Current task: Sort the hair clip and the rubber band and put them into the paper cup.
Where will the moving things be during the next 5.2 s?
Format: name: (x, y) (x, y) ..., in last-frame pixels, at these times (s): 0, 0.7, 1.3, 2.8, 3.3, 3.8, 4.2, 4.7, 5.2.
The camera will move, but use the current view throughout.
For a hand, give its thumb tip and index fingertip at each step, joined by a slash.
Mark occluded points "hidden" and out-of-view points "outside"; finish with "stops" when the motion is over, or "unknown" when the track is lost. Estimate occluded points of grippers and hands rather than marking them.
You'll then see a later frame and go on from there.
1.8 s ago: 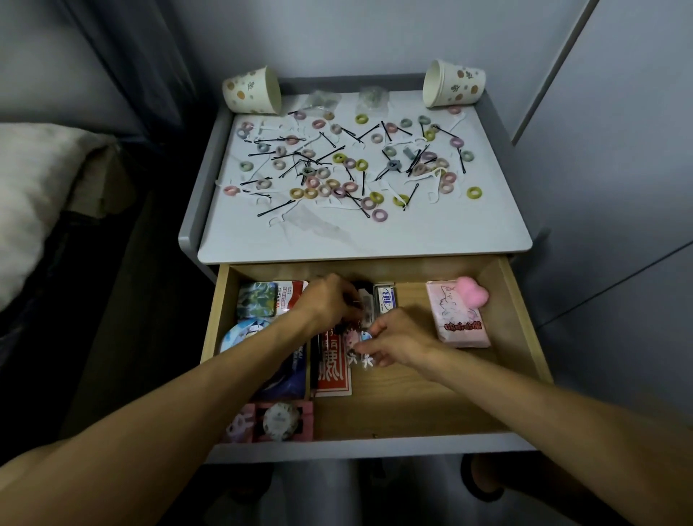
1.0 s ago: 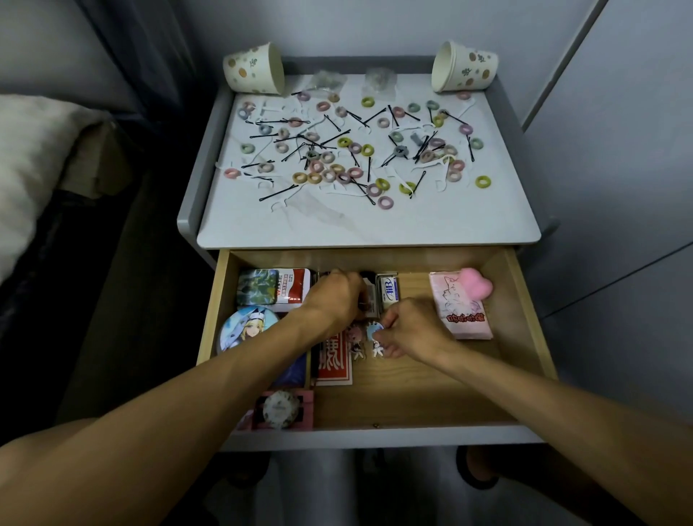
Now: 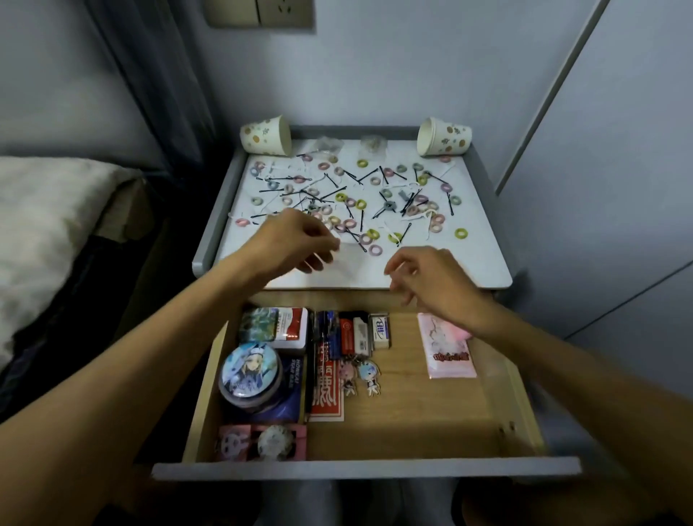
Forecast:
small clear plastic bag: (326, 147) hidden hidden (341, 342) (348, 342) (390, 334) (401, 333) stops
small clear plastic bag: (372, 146) (370, 143) (368, 127) (421, 343) (402, 332) hidden hidden hidden hidden
left hand: (334, 241)/(334, 251) (322, 133)/(319, 124) (325, 140)/(320, 116) (334, 334)/(345, 324) (342, 338)/(352, 321) (358, 331)/(355, 306) (355, 317)/(354, 303) (372, 236)/(379, 232) (418, 121)/(417, 127)
right hand: (396, 275)/(386, 276) (369, 144)/(369, 136) (373, 135)/(368, 110) (419, 339)/(416, 332) (411, 330)/(403, 319) (392, 332)/(392, 323) (403, 327)/(398, 318) (422, 255)/(420, 251) (441, 152)/(452, 107)

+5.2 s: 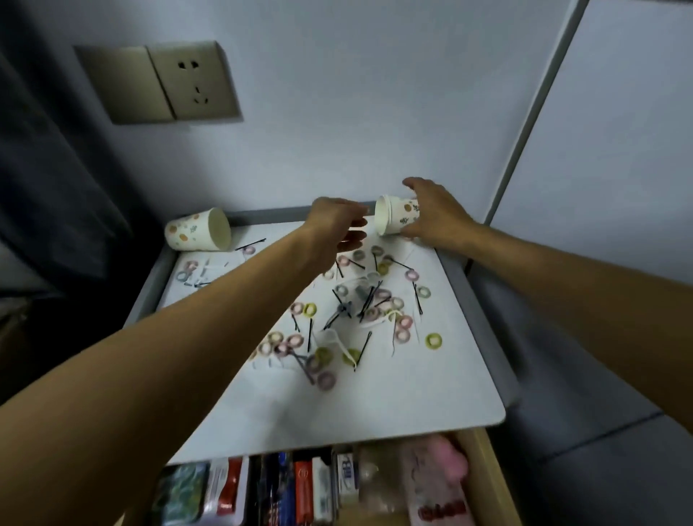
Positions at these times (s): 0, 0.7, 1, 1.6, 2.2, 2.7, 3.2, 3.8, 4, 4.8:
patterned paper cup: (396, 215) (365, 203) (334, 224) (236, 331) (242, 345) (246, 352) (246, 349) (245, 349) (239, 349) (245, 343)
black bobby pin: (417, 298) (417, 298) (417, 298) (417, 298) (417, 298) (415, 292) (422, 295) (411, 288) (415, 283) (363, 293)
left hand: (365, 211)/(366, 215) (335, 189)/(340, 196) (308, 197)/(316, 205) (271, 317)/(209, 270) (268, 339)/(231, 296) (271, 348)/(234, 303) (271, 343)/(238, 300) (271, 345)/(237, 299) (266, 346)/(231, 299) (270, 336)/(236, 295)
right hand: (399, 235)/(406, 183) (402, 236)/(397, 200) (368, 205)/(360, 177) (356, 285)/(353, 278) (399, 259)/(402, 264) (412, 296)/(421, 296) (423, 298)/(434, 295) (433, 307)/(429, 293) (428, 295)/(429, 294) (374, 290)/(372, 289)

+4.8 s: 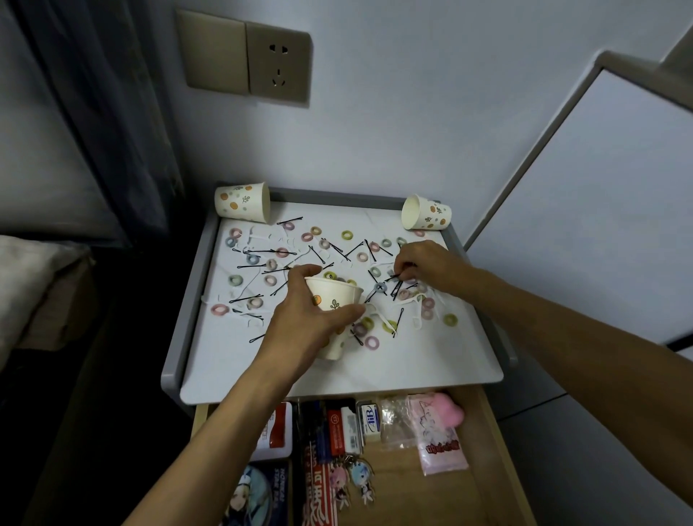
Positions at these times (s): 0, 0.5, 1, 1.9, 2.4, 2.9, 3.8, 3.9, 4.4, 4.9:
patterned paper cup: (334, 307) (329, 308) (333, 311) (346, 301) (329, 294) (321, 289) (314, 285) (314, 284) (311, 282) (308, 281)
black bobby pin: (398, 245) (398, 245) hidden hidden (400, 247) (397, 248) (382, 245) (384, 239) (365, 244) (375, 227)
black bobby pin: (370, 251) (370, 251) (370, 251) (370, 251) (370, 251) (370, 251) (370, 251) (370, 251) (368, 250) (372, 230)
left hand: (362, 303)/(324, 268) (358, 306)/(321, 269) (362, 309)/(326, 272) (370, 326)/(338, 259) (367, 315)/(321, 253) (358, 307)/(310, 248) (351, 299)/(304, 244) (350, 299)/(302, 243) (348, 296)/(300, 243) (344, 294)/(298, 242)
right hand: (403, 276)/(400, 275) (408, 279)/(406, 282) (407, 282)/(408, 284) (352, 285)/(346, 280) (397, 248)/(401, 255) (411, 243)/(412, 242) (391, 246)/(393, 254) (394, 240)/(396, 244) (370, 250)/(373, 248) (384, 235)/(384, 240)

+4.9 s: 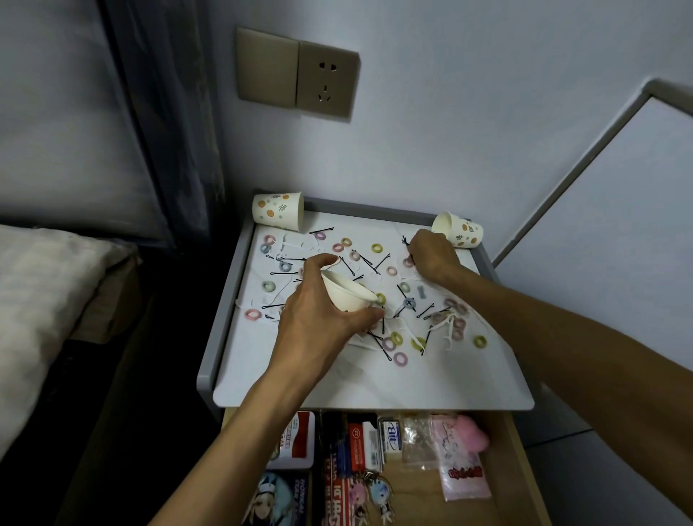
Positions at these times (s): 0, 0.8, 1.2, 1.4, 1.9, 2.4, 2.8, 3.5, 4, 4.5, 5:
patterned paper cup: (348, 294) (367, 301) stops
black bobby pin: (424, 310) (424, 310) (424, 310) (426, 316) (431, 300) (431, 303) (443, 288) (425, 306) (429, 334) (429, 330) (435, 297)
black bobby pin: (426, 342) (426, 342) (426, 342) (426, 342) (426, 342) (426, 342) (426, 342) (426, 342) (426, 344) (430, 330) (433, 294)
left hand: (383, 309)/(339, 254) (402, 324)/(360, 259) stops
right hand: (415, 251)/(414, 255) (412, 273)/(403, 269) (439, 314)/(432, 308) (433, 312)/(434, 313) (440, 302)/(441, 303) (439, 304)/(438, 300) (451, 293)/(449, 293) (436, 308)/(436, 304) (437, 342)/(429, 334) (430, 327)/(429, 327) (436, 289)/(426, 288)

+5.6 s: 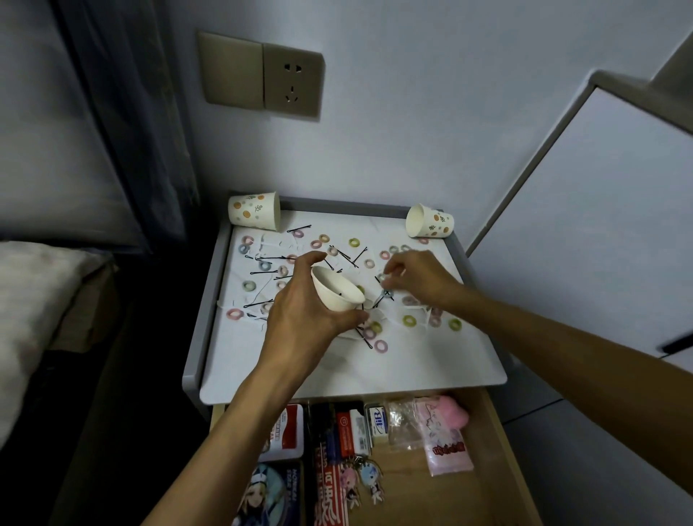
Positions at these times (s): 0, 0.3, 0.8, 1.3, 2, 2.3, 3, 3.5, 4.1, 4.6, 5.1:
patterned paper cup: (337, 291) (333, 287) (334, 286) (319, 280) (314, 278) (315, 279) (310, 277) (290, 267) stops
black bobby pin: (381, 284) (376, 290) (374, 290) (374, 286) (355, 308) (367, 298) hidden hidden hidden hidden hidden
black bobby pin: (360, 255) (360, 255) (360, 255) (360, 255) (360, 255) (360, 255) (360, 255) (355, 257) (346, 253) (338, 249) (337, 247)
left hand: (371, 315)/(329, 252) (366, 308)/(323, 249) (367, 307)/(324, 248) (354, 296)/(307, 243) (349, 293)/(300, 241) (349, 291)/(302, 240) (343, 295)/(297, 238) (326, 286)/(277, 232) (324, 284)/(274, 232) stops
right hand: (383, 287)/(385, 277) (390, 289)/(394, 286) (384, 297)/(385, 293) (385, 286)/(382, 285) (364, 309)/(362, 308) (375, 295)/(377, 298) (353, 237)/(346, 236) (367, 257)/(364, 260) (345, 250)/(347, 250) (346, 253)/(347, 253) (364, 244)/(358, 245)

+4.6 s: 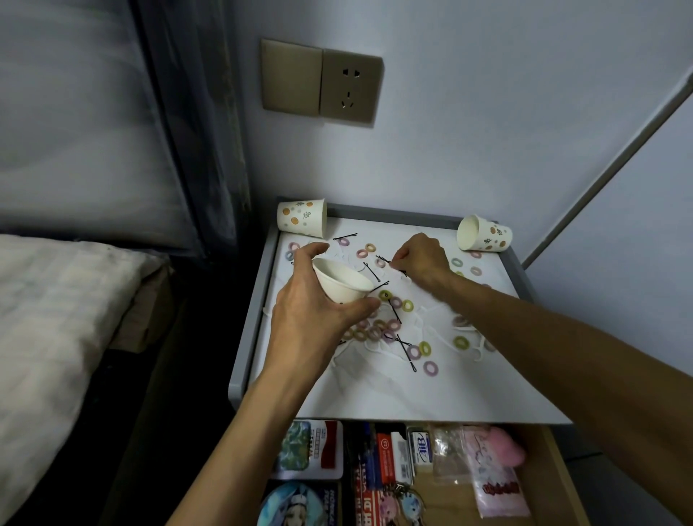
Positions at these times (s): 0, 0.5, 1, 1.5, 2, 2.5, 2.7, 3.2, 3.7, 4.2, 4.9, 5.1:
patterned paper cup: (343, 282) (340, 282) (333, 279) (339, 280) (294, 270) (276, 268) (271, 266) (273, 263) (281, 264) (275, 263) stops
black bobby pin: (386, 260) (385, 259) (388, 215) hidden hidden hidden hidden hidden hidden hidden hidden hidden
black bobby pin: (345, 236) (345, 236) (345, 236) (343, 237) (340, 237) (346, 229) (354, 227) (365, 239) (371, 265) (381, 262) (338, 268) (346, 258)
black bobby pin: (372, 272) (372, 272) (372, 272) (372, 272) (372, 272) (372, 272) (372, 272) (372, 272) (371, 268) (380, 263) (335, 269) (344, 259)
left hand: (381, 301)/(330, 243) (379, 301)/(325, 243) (371, 298)/(321, 240) (377, 298)/(330, 240) (335, 286)/(283, 229) (317, 278)/(259, 224) (316, 276)/(253, 224) (317, 273)/(255, 220) (325, 272)/(264, 222) (320, 271)/(255, 219) stops
right hand: (393, 265)/(395, 265) (413, 257)/(406, 257) (402, 218)/(392, 219) (348, 235)/(333, 237) (347, 239)/(341, 235) (358, 232)/(352, 239) (364, 229)/(359, 234) (369, 246)/(369, 245) (371, 273)/(376, 264) (394, 260)/(394, 262) (339, 271)/(340, 268) (348, 263)/(350, 260)

